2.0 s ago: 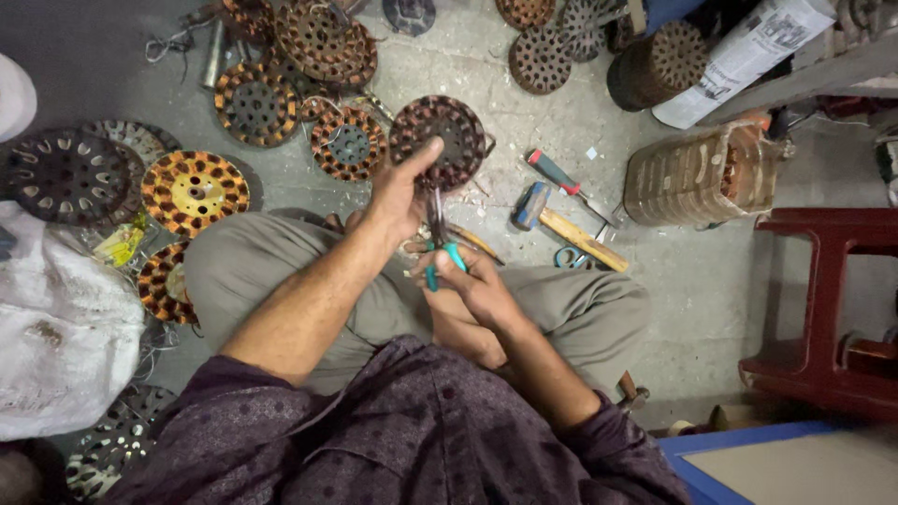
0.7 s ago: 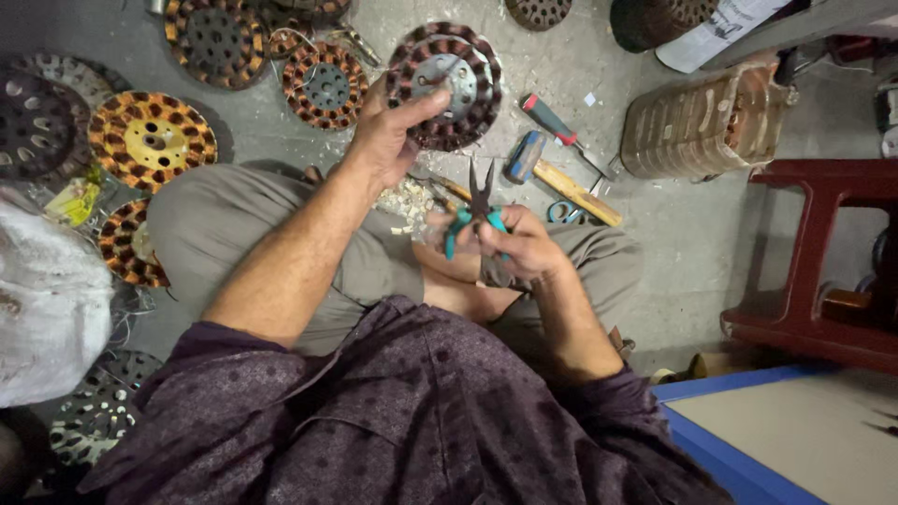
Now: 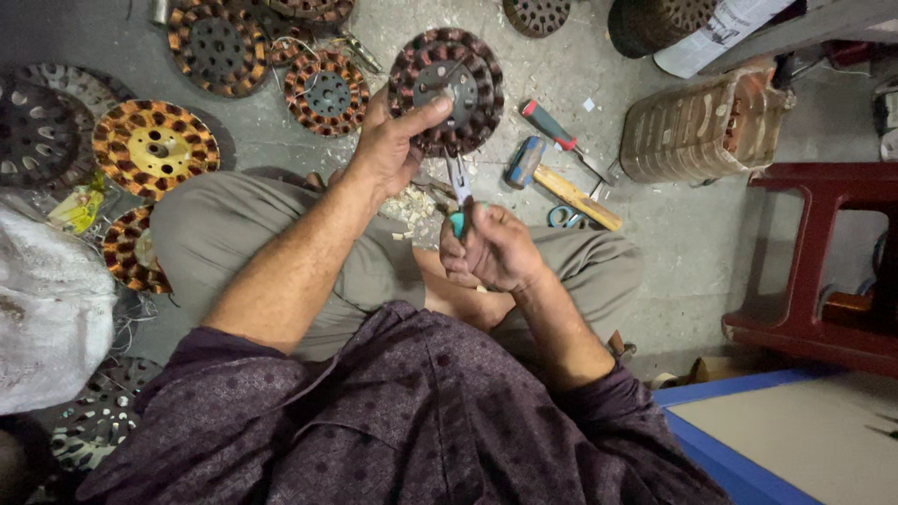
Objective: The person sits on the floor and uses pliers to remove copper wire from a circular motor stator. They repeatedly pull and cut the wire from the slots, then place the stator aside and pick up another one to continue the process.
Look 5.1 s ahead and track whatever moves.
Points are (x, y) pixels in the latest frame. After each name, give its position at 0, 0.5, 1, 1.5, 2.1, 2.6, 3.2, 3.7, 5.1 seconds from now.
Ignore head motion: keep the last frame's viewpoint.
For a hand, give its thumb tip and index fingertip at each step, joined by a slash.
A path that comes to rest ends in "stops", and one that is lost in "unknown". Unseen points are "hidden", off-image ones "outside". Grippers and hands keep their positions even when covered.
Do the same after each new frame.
dark copper-wound motor stator: (446, 90) (451, 96) (450, 99) (430, 88) (449, 113) (450, 107) (446, 101) (445, 109) (444, 101)
teal-handled long-nose pliers: (462, 198) (454, 195) (448, 187) (486, 195) (482, 213) (480, 213) (466, 207) (456, 205) (474, 194)
left hand: (442, 108)/(439, 79) (447, 110)/(445, 80) (444, 110)/(436, 77) (429, 93)/(408, 65) (446, 119)/(437, 76) (443, 114)/(426, 73) (441, 110)/(425, 71) (445, 114)/(436, 80) (439, 110)/(436, 82)
right hand: (483, 208)/(472, 238) (468, 214)/(448, 235) (450, 203)/(445, 230) (476, 216)/(468, 215) (492, 220)/(481, 257) (501, 235)/(476, 257) (495, 220)/(462, 245) (458, 226)/(463, 250) (486, 209)/(480, 242)

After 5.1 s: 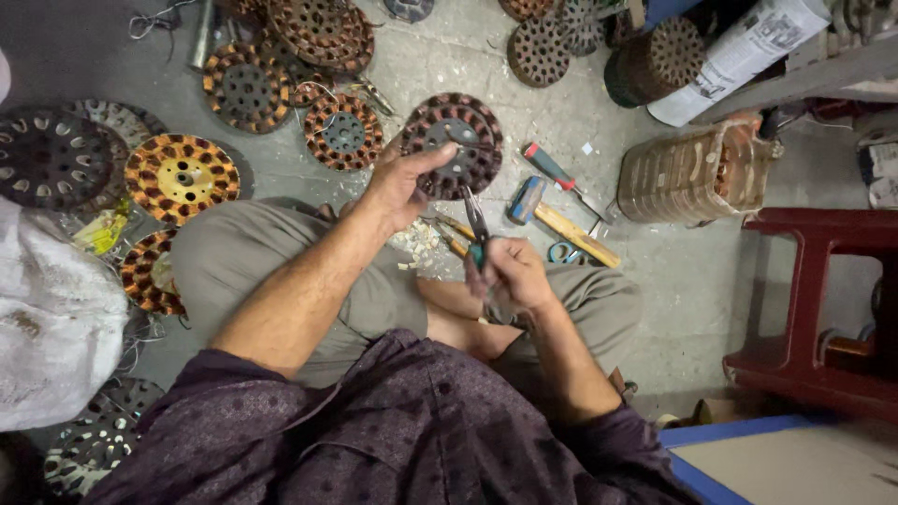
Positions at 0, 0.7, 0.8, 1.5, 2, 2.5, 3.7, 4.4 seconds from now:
dark copper-wound motor stator: (453, 144) (461, 154) (458, 146) (453, 139) (452, 143) (434, 129) (464, 154) (449, 137)
teal-handled long-nose pliers: (478, 230) (479, 238) (477, 247) (466, 234) (455, 229) (461, 239) (486, 246) (467, 231)
left hand: (449, 153)/(446, 127) (459, 162)/(453, 125) (455, 153)/(444, 117) (448, 147)/(441, 118) (447, 147)/(441, 124) (435, 135)/(418, 111) (455, 161)/(450, 136) (444, 144)/(438, 126)
right hand: (490, 245)/(483, 276) (494, 247)/(480, 278) (485, 260)/(466, 278) (488, 240)/(462, 266) (453, 246)/(452, 267) (454, 257)/(444, 254) (500, 249)/(491, 283) (489, 242)/(459, 263)

